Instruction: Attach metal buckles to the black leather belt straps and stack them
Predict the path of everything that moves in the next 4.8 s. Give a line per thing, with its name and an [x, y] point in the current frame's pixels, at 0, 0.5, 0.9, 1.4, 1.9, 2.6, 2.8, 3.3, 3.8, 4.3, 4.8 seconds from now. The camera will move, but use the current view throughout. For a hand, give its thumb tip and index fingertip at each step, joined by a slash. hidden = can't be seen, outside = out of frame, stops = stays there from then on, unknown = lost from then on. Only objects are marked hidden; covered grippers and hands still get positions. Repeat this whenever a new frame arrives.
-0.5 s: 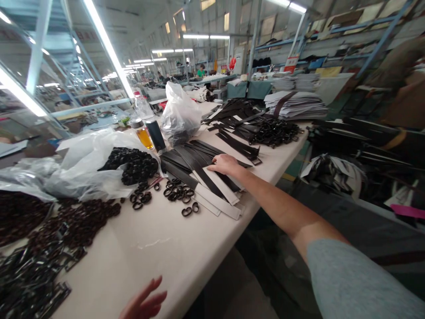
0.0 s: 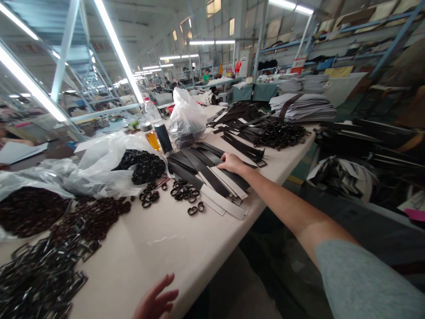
black leather strap: [220, 164] [221, 162] [185, 261] [191, 279] [179, 286] [185, 296] [180, 307] [172, 316] outside [186, 277] [210, 251]
right hand: [217, 164]/[221, 162] [214, 158]/[216, 155] [226, 267]/[225, 267] [189, 299]/[183, 266] [172, 304]/[167, 282] [178, 300]/[180, 307] [180, 300]/[182, 308] outside/[164, 313] outside [180, 283]/[186, 287] [201, 254]/[210, 262]

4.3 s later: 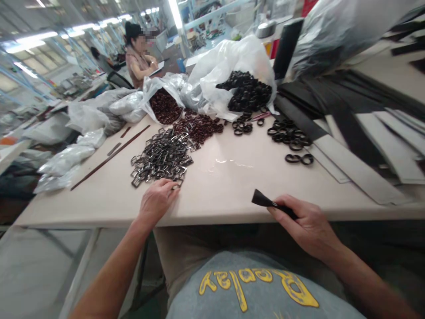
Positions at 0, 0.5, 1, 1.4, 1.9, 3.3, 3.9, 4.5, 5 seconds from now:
black leather strap: [282, 208] [330, 209] [367, 205] [347, 196] [333, 221] [351, 217] [349, 220] [344, 233] [345, 238]
rectangular metal buckle: hidden hidden hidden hidden hidden hidden hidden [180, 182] [178, 191]
small black keeper loop: [293, 159] [293, 159] [309, 158] [311, 168] [302, 200] hidden hidden hidden hidden
left hand: [180, 187]/[182, 184] [256, 169]/[257, 170] [309, 161]/[305, 165] [326, 170]/[307, 167] [311, 212]/[304, 195] [252, 153]/[255, 152] [212, 135]/[212, 137] [180, 187]/[182, 184] [176, 199]/[179, 196]
right hand: [276, 208]/[277, 214] [314, 204]/[321, 216] [347, 197]/[347, 205] [331, 190]/[331, 199] [308, 214]/[308, 218] [353, 182]/[334, 192] [337, 190]/[326, 199] [328, 190]/[322, 193] [326, 190]/[321, 192]

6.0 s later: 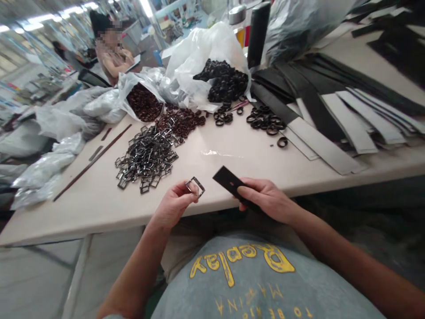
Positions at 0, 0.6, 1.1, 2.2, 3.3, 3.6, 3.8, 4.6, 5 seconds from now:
black leather strap: [246, 197] [235, 194] [238, 192] [243, 200] [234, 189] [232, 192] [236, 198] [235, 212] [239, 199]
rectangular metal buckle: [195, 187] [214, 196] [219, 198] [215, 176] [237, 193] [235, 193] [235, 196] [242, 207] [241, 195]
left hand: [199, 196]/[193, 194] [215, 190]/[213, 192] [224, 196]/[210, 169] [206, 174]/[207, 174] [227, 189]/[225, 183] [233, 194]/[228, 188] [234, 195]/[229, 192] [237, 219]/[223, 214] [231, 200]/[224, 197]
right hand: [237, 189]/[234, 195] [225, 196]/[225, 202] [228, 192]/[229, 202] [244, 201]/[248, 214] [240, 193]/[238, 204] [237, 196]/[237, 206] [235, 204]/[235, 210] [240, 218]/[241, 224] [240, 207]/[251, 215]

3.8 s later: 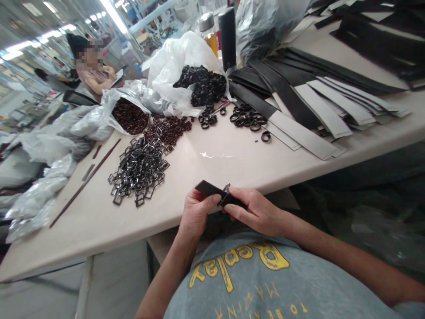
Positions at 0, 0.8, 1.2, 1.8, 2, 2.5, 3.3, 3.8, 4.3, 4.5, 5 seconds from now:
black leather strap: [226, 198] [225, 213] [228, 199] [229, 198] [228, 193] [231, 201] [243, 221] [297, 159] [305, 127] [308, 122] [320, 122]
rectangular metal buckle: [224, 196] [231, 206] [230, 194] [227, 196] [224, 190] [227, 193] [231, 222] [265, 188] [288, 170] [292, 170] [304, 173]
small black keeper loop: hidden hidden hidden hidden hidden hidden hidden hidden [298, 138] [303, 134] [314, 138]
left hand: [222, 196]/[219, 193] [225, 219]/[213, 216] [220, 201]/[214, 199] [218, 197]/[215, 197] [214, 196]/[217, 190] [230, 221]/[219, 185] [225, 229]/[227, 219] [263, 194]/[267, 198] [291, 178]/[293, 177] [294, 178]/[294, 177] [271, 188]/[268, 161]
right hand: [225, 204]/[227, 210] [230, 217]/[233, 223] [230, 206]/[242, 213] [230, 205]/[237, 213] [224, 198]/[229, 208] [227, 203]/[230, 212] [246, 222]/[260, 228] [297, 166]/[293, 170] [277, 176]/[262, 159] [292, 169]/[267, 159] [296, 180]/[278, 176]

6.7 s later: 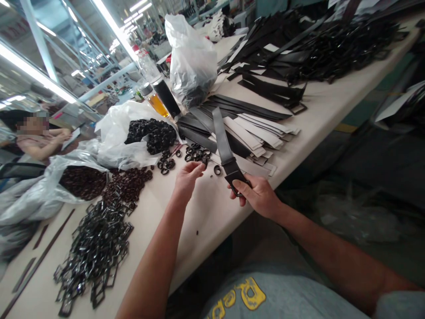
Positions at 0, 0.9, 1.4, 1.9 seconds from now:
black leather strap: [226, 152] [207, 169] [213, 168] [194, 188]
rectangular metal buckle: [239, 184] [225, 197] [229, 201] [225, 215]
small black keeper loop: [228, 161] [209, 181] [215, 176] [205, 200]
small black keeper loop: [203, 167] [217, 195] [221, 203] [213, 206]
left hand: [206, 165]/[204, 169] [218, 203]/[216, 195] [219, 211]/[227, 201] [197, 185]/[208, 187]
right hand: [232, 180]/[229, 188] [213, 204]/[221, 212] [218, 209]/[223, 210] [216, 215]/[226, 226]

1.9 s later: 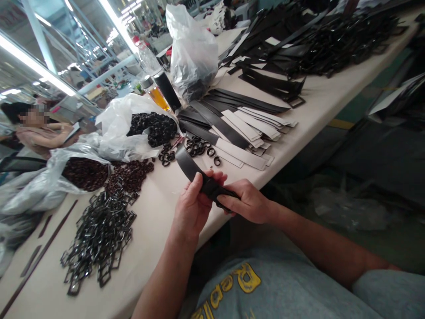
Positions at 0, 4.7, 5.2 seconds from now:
black leather strap: [196, 174] [270, 76] [270, 76]
rectangular metal buckle: [224, 198] [311, 85] [311, 85]
right hand: [216, 198]/[226, 209] [208, 140]/[213, 135] [220, 130]/[213, 128]

